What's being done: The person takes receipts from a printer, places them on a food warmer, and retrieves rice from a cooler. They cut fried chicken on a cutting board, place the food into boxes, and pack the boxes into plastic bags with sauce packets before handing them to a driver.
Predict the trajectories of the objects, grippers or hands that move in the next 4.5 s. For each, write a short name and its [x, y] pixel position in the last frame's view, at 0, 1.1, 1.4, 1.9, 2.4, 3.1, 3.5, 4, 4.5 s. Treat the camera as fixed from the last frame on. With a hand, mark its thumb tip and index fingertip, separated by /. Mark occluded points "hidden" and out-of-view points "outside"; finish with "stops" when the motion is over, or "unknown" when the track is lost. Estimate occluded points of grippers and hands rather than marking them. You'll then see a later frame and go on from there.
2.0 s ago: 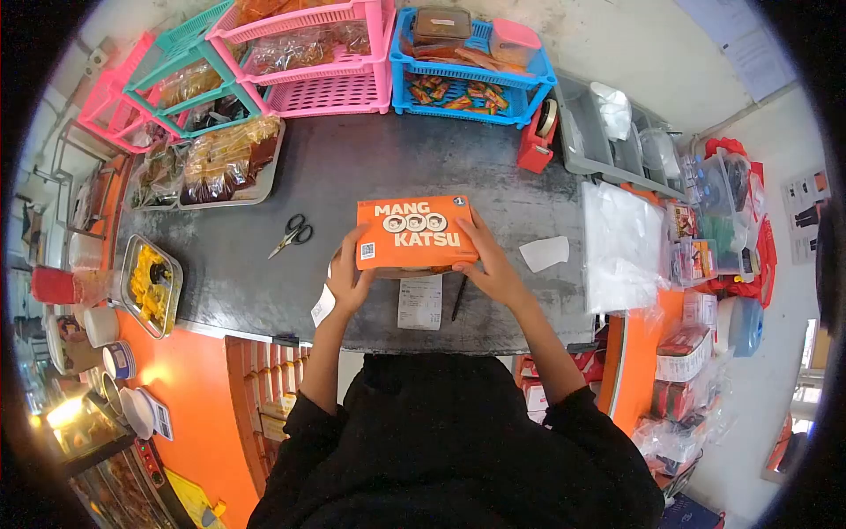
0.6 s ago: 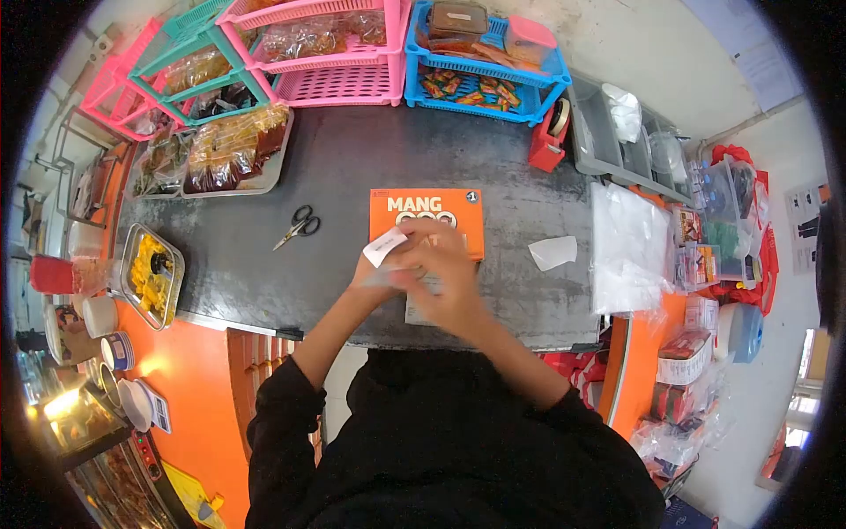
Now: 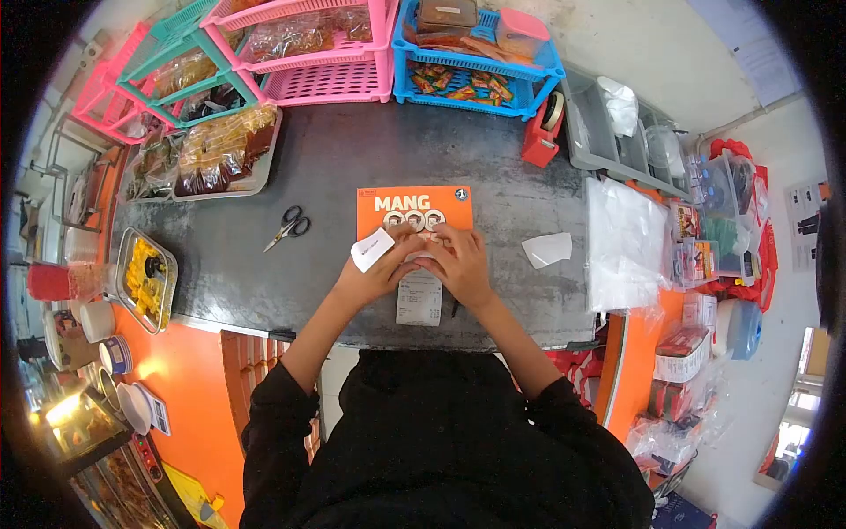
small white order label: [371, 249] [376, 253] [389, 248] [447, 196] [455, 194] [446, 197] stops
printed paper receipt: [419, 299] [419, 299] [419, 299] [419, 299] [419, 299] [417, 291] [361, 279] [389, 229] [393, 226]
left hand: [412, 265]/[419, 240] [400, 261]/[418, 233] [408, 259]/[425, 235] [430, 215]/[418, 191] [444, 228]/[441, 188] [407, 278]/[360, 260] [368, 290]/[334, 256] [386, 233]/[370, 206] [381, 231]/[368, 200]
right hand: [420, 267]/[426, 249] [384, 246]/[396, 246] [409, 247]/[421, 246] [456, 194]/[467, 204] [454, 192]/[475, 204] [549, 144]/[560, 145] [557, 146]/[553, 149] [467, 132]/[468, 136] [375, 189]/[388, 181]

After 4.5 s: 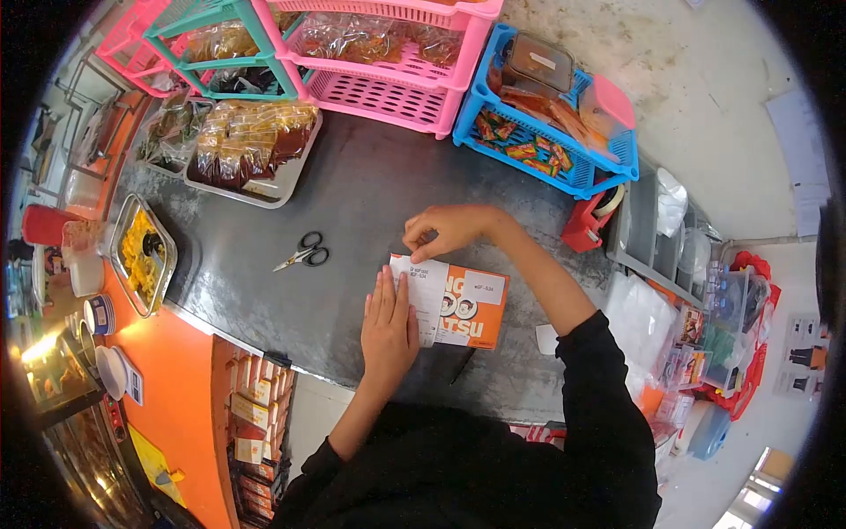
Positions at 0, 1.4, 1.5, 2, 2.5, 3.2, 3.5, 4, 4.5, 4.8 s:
blank white label backing paper: [550, 339] [566, 330] [555, 291] [545, 270] stops
clear plastic bag: hidden [631, 345] [642, 348] [674, 379] [657, 445] [651, 478] [656, 487] [644, 483] [630, 437] [621, 463]
left hand: [409, 309]/[404, 274] [558, 357]/[574, 340] [552, 328]/[567, 310] [678, 381]/[693, 338] [634, 454]/[679, 418] [616, 468]/[613, 437] [622, 457]/[618, 453] [605, 464]/[614, 430] [597, 448]/[628, 414] [609, 456]/[644, 408]
right hand: [414, 264]/[428, 254] [655, 344]/[653, 341] [676, 339]/[673, 335] [700, 349]/[712, 333] [640, 460]/[639, 450] [676, 496]/[679, 472] [675, 507]/[683, 485] [670, 503]/[673, 483] [598, 454]/[593, 441] [639, 470]/[635, 472]

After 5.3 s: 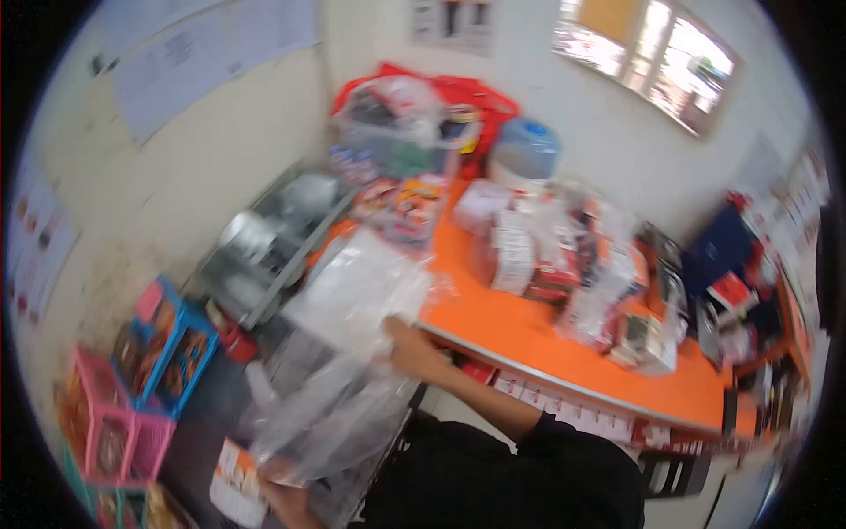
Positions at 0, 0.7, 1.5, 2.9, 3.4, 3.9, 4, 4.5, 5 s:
orange Mang Katsu food box: [245, 483] [245, 483] [245, 483] [245, 483] [245, 483] [237, 481] [236, 482] [293, 437] [302, 438]
clear plastic bag: [330, 421] [347, 426] [352, 432] [349, 444] [339, 439] [358, 433] stops
left hand: [264, 461]/[270, 455] [328, 471]/[326, 471] [343, 465]/[318, 452] [336, 450]/[316, 442] [301, 498]/[304, 491] [221, 503]/[230, 498] [222, 501]/[234, 497] [288, 472]/[290, 467] [315, 473]/[299, 465]
right hand: [388, 348]/[388, 329] [346, 450]/[322, 435] [358, 420]/[345, 403] [252, 214]/[257, 211] [327, 416]/[319, 417] [235, 447]/[244, 452] [230, 455]/[240, 463] [274, 396]/[300, 407] [333, 467]/[296, 457]

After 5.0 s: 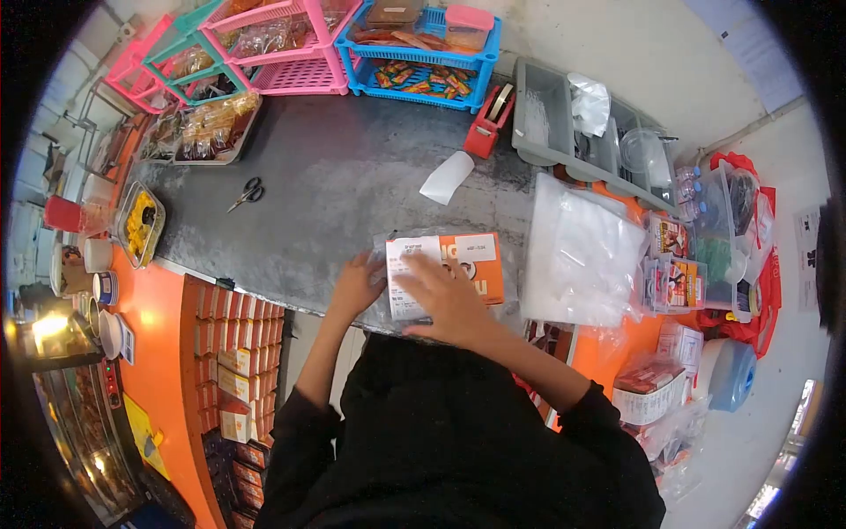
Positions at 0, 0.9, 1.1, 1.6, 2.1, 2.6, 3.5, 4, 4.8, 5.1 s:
orange Mang Katsu food box: [444, 271] [443, 271] [439, 266] [446, 265] [452, 271] [450, 273] [445, 290] [448, 287] stops
clear plastic bag: [436, 294] [421, 304] [425, 294] [452, 282] [482, 298] [461, 289] [406, 316] [460, 359] [412, 315] [437, 307]
left hand: [377, 273]/[379, 252] [415, 359]/[434, 333] [409, 367]/[432, 295] [432, 285]/[440, 257] [440, 282]/[444, 260] [415, 287]/[421, 268] [445, 315]/[467, 294] [465, 321]/[485, 301] [452, 311]/[483, 291] [453, 307]/[470, 300]
right hand: [414, 313]/[410, 267] [414, 303]/[398, 277] [407, 302]/[394, 276] [536, 272]/[524, 262] [615, 309]/[600, 299] [459, 290]/[469, 261] [395, 290]/[382, 280] [437, 347]/[435, 307] [413, 298]/[408, 268] [465, 239]/[465, 214]

